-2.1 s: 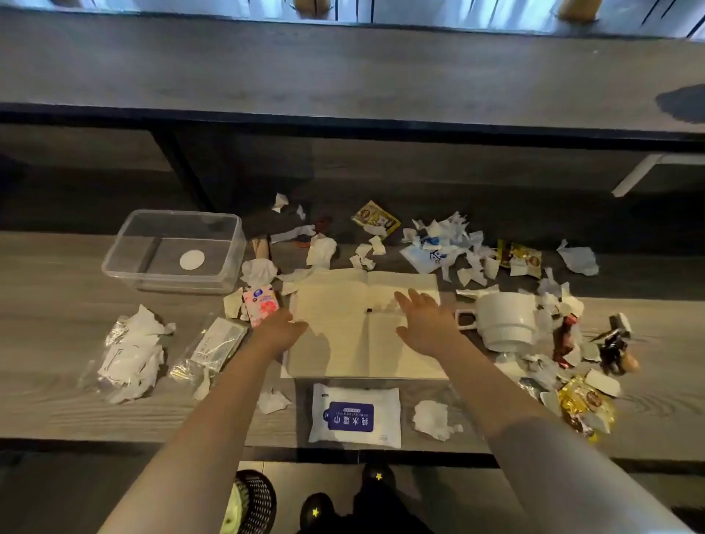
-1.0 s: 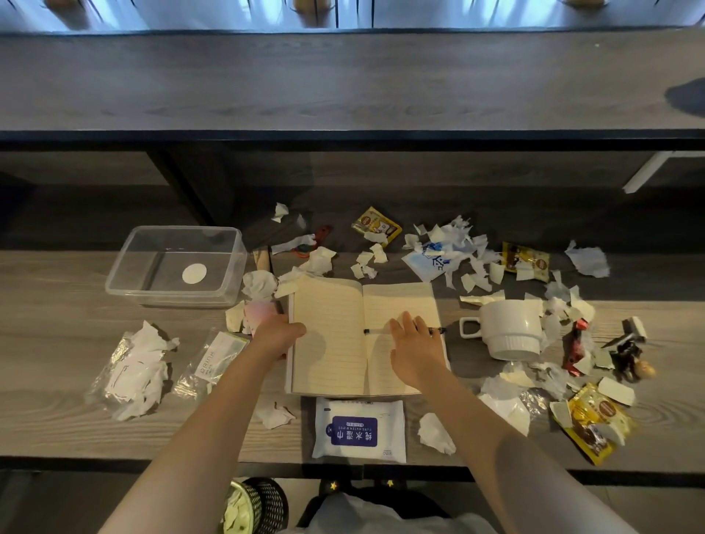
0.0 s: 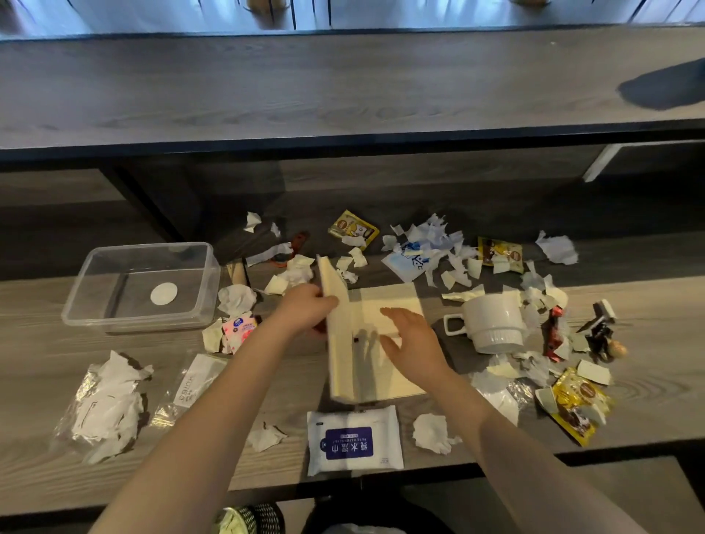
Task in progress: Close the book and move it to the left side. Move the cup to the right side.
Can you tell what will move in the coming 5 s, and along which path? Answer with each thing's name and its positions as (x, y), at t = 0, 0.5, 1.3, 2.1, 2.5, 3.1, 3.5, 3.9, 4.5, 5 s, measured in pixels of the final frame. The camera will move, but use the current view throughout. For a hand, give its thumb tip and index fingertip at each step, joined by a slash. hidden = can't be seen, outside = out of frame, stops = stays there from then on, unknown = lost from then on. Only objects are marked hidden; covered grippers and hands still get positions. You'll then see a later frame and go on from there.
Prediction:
pastel puppy notebook: (369, 341) (390, 336) (388, 329) (244, 376) (171, 392) (228, 356) (169, 379) (89, 421) (86, 420) (71, 402)
clear zip bag with white card: (101, 412) (101, 412) (101, 412) (101, 412) (101, 412) (169, 385) (177, 396) (185, 408) stops
left hand: (337, 299)/(333, 301) (354, 348)/(352, 360) (372, 345)/(361, 339) (192, 420)/(181, 409) (69, 431)/(76, 420) (197, 432)/(170, 387) (55, 409)/(82, 397) (27, 433)/(22, 418) (38, 433)/(15, 407) (171, 373)/(177, 363)
right hand: (383, 333)/(383, 307) (415, 362)/(426, 323) (420, 360)/(422, 337) (264, 394)/(271, 360) (163, 402)/(166, 376) (214, 364)/(212, 351) (157, 386)/(146, 374) (66, 440)/(86, 413) (86, 433)/(96, 414) (220, 372)/(224, 356)

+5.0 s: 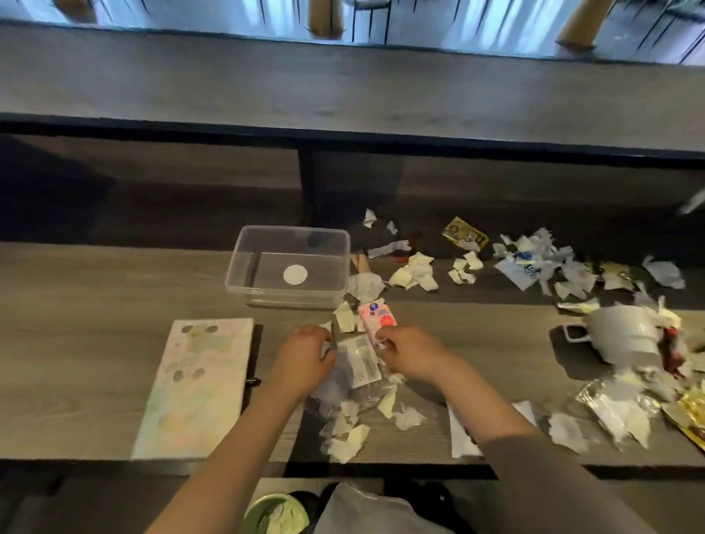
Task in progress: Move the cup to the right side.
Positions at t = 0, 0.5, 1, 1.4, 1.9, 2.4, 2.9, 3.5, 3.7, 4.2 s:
white cup: (622, 335) (622, 335) (606, 330) (591, 331) (581, 322) (625, 326) (618, 315) (672, 317) (703, 328) outside
small dark toy figurine: outside outside outside outside outside outside (674, 336) (647, 342) stops
left hand: (332, 344)/(332, 336) (479, 369)/(467, 353) (608, 346)/(590, 331) (616, 341)/(592, 328) (629, 337)/(567, 308) (678, 350)/(625, 308) (668, 338)/(618, 292) outside/(666, 291) outside/(690, 301) outside
right hand: (379, 348)/(373, 335) (554, 352)/(547, 339) (637, 327)/(653, 310) (623, 337)/(619, 336) (625, 359)/(629, 310) outside (674, 330)/(680, 319) outside outside outside

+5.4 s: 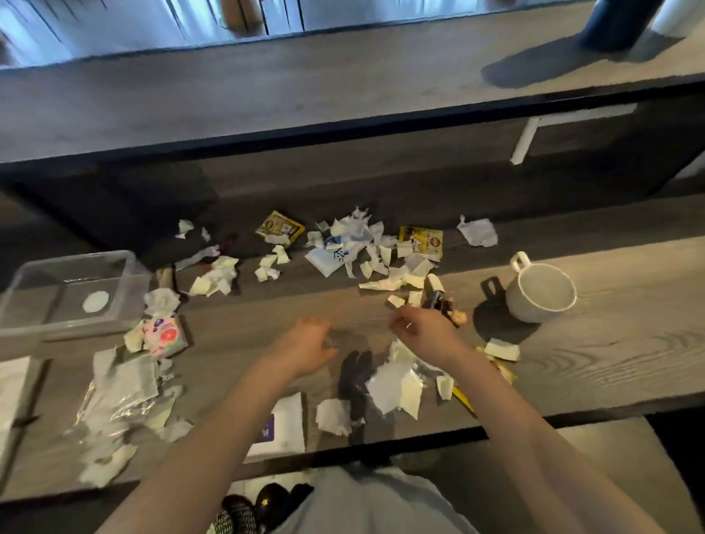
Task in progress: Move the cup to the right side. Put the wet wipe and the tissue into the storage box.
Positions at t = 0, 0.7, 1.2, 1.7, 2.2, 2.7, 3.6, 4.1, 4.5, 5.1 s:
white and navy wet wipe pack: (278, 426) (236, 437) (233, 446) (148, 387) (174, 376) (216, 330) (121, 296) (54, 269) (53, 282) (92, 298)
pink tissue pack: (164, 335) (164, 335) (164, 335) (164, 335) (169, 332) (184, 320) (64, 292) (34, 296) stops
left hand: (336, 345)/(332, 332) (244, 445)/(248, 392) (242, 446)/(247, 408) (181, 395)/(193, 377) (145, 340)/(144, 342) (183, 330)/(160, 325) (49, 292)/(31, 295) (18, 295)/(4, 298) (20, 294)/(13, 299) (17, 295)/(12, 297)
right hand: (396, 326)/(394, 322) (261, 454)/(269, 389) (267, 438)/(276, 405) (201, 376)/(216, 361) (215, 357)/(213, 361) (244, 323)/(243, 323) (149, 293)/(159, 277) (79, 272)/(88, 238) (69, 289)/(71, 266) (100, 292)/(109, 282)

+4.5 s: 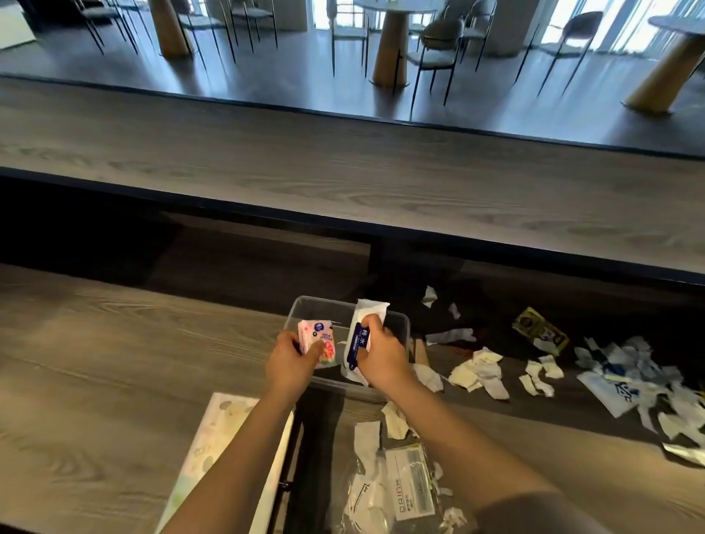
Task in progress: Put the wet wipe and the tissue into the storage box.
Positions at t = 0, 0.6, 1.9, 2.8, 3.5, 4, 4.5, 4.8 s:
white and navy wet wipe pack: (362, 341) (368, 360) (383, 358) stops
pink tissue pack: (317, 341) (314, 341) (345, 365) (340, 370) stops
clear packet with printed label: (409, 481) (409, 481) (409, 481) (415, 455) (449, 392) (351, 333) (309, 356) (311, 356)
clear zip bag with white card: (367, 502) (367, 502) (367, 502) (371, 493) (359, 364) (285, 325) (260, 319) (293, 325)
left hand: (320, 341)/(305, 340) (317, 340)/(302, 337) (339, 351)/(323, 344) (358, 478)/(352, 491) (344, 378)/(339, 378) (264, 332)/(267, 327) (238, 324)/(239, 321) (272, 327)/(274, 324)
right hand: (360, 348)/(363, 321) (372, 355)/(371, 341) (418, 367)/(421, 344) (426, 473)/(425, 431) (447, 395)/(460, 374) (363, 329)/(361, 303) (325, 349)/(312, 330) (328, 322)/(324, 318)

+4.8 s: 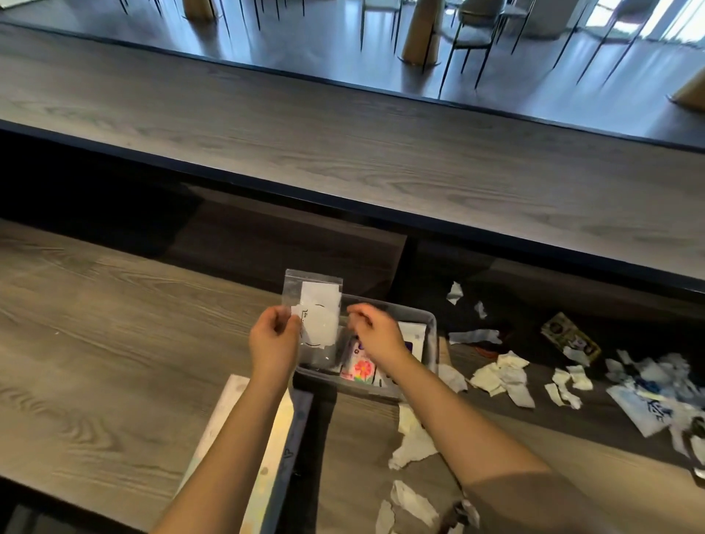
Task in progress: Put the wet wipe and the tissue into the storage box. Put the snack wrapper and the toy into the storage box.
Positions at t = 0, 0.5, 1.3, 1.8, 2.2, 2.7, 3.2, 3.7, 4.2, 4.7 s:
clear zip bag with white card: (315, 314) (388, 336) (381, 359) stops
clear bag with plain white packet: outside outside outside outside outside outside outside outside outside (674, 507)
left hand: (295, 316)/(297, 312) (314, 344)/(298, 324) (325, 349)/(309, 331) (494, 426)/(481, 399) (633, 524)/(604, 500) outside outside outside outside (662, 515)/(653, 501)
right hand: (351, 314)/(347, 309) (398, 322)/(386, 316) (392, 348)/(391, 327) (566, 457)/(557, 437) outside outside outside outside outside outside

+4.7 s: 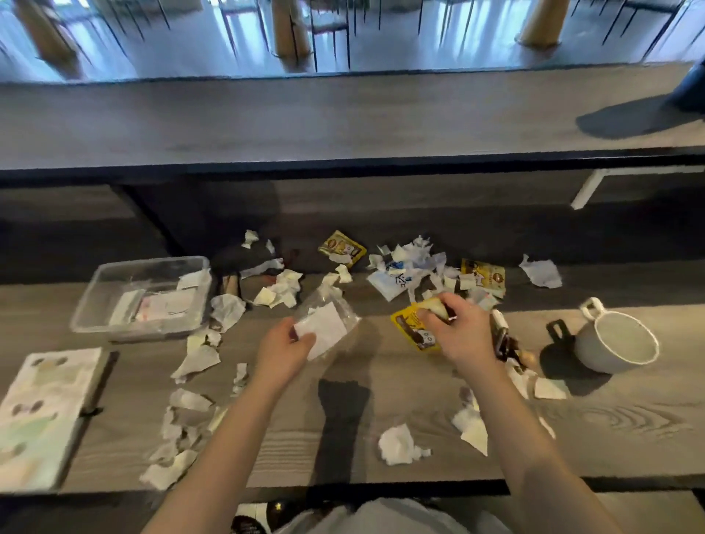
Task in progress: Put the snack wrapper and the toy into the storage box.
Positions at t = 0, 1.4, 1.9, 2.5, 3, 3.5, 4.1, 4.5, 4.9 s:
clear bag with plain white packet: (325, 325) (93, 285) (170, 289) stops
yellow snack packet: (421, 323) (180, 304) stops
small dark toy figurine: (512, 350) (512, 350) (512, 350) (512, 350) (512, 350) (507, 345) (500, 339) (503, 298) (492, 286)
left hand: (314, 332)/(312, 326) (69, 297)/(70, 293) (147, 285)/(144, 276) (178, 300)/(188, 296) (222, 280)/(223, 275) (361, 324)/(354, 317) (402, 321)/(393, 314) (397, 284)/(375, 273) (402, 296)/(378, 282)
right hand: (421, 311)/(430, 317) (176, 293)/(168, 276) (189, 289)/(198, 259) (192, 290)/(204, 263) (284, 305)/(287, 297) (438, 324)/(445, 318) (491, 343)/(512, 350) (500, 295)/(511, 292) (490, 284)/(499, 280)

